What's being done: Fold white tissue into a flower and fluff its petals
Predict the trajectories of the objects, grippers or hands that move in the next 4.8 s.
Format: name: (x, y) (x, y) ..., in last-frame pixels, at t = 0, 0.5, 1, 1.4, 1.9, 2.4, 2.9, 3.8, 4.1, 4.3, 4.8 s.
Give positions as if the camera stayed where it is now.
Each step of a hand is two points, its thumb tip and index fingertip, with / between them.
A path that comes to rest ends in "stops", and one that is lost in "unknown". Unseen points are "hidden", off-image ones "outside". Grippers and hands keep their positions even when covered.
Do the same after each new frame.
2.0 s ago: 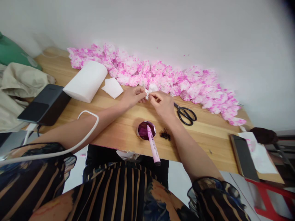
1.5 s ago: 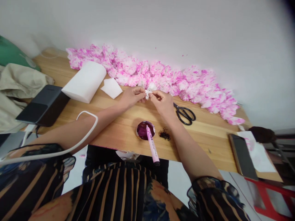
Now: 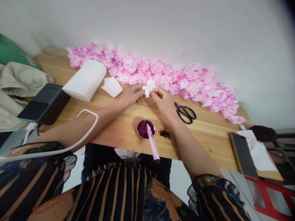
left hand: (146, 91)/(143, 95) (149, 90)/(144, 96) (145, 92)/(144, 97) (149, 91)/(145, 97) (146, 94)/(144, 98) (147, 89)/(144, 94) (142, 86)/(141, 90) (149, 94)/(145, 95) stops

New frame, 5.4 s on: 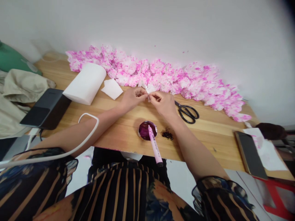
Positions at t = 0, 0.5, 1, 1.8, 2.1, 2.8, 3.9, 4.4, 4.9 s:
right hand: (151, 97)/(149, 100) (151, 96)/(149, 100) (153, 95)/(150, 98) (149, 96)/(146, 99) (152, 95)/(149, 98) (152, 96)/(147, 97) (153, 93)/(150, 96) (152, 93)/(150, 96) (155, 87)/(153, 93)

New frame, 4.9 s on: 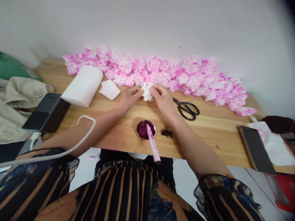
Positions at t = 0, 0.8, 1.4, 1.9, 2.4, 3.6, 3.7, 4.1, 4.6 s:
right hand: (151, 85)/(150, 91) (147, 94)/(148, 98) (152, 87)/(153, 94) (147, 94)/(145, 94) (147, 94)/(145, 97) unknown

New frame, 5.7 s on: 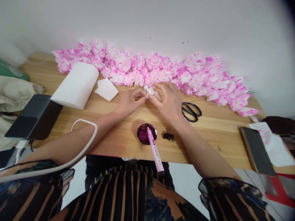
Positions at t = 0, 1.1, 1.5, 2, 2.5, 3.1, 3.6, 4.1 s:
left hand: (147, 97)/(145, 100) (149, 96)/(145, 98) (145, 94)/(144, 97) (145, 95)/(145, 97) (147, 94)/(144, 96) (149, 95)/(145, 97) (143, 92)/(141, 94) (149, 96)/(145, 95)
right hand: (151, 94)/(151, 89) (150, 95)/(148, 96) (152, 94)/(149, 97) (150, 94)/(151, 96) (151, 94)/(149, 97) stops

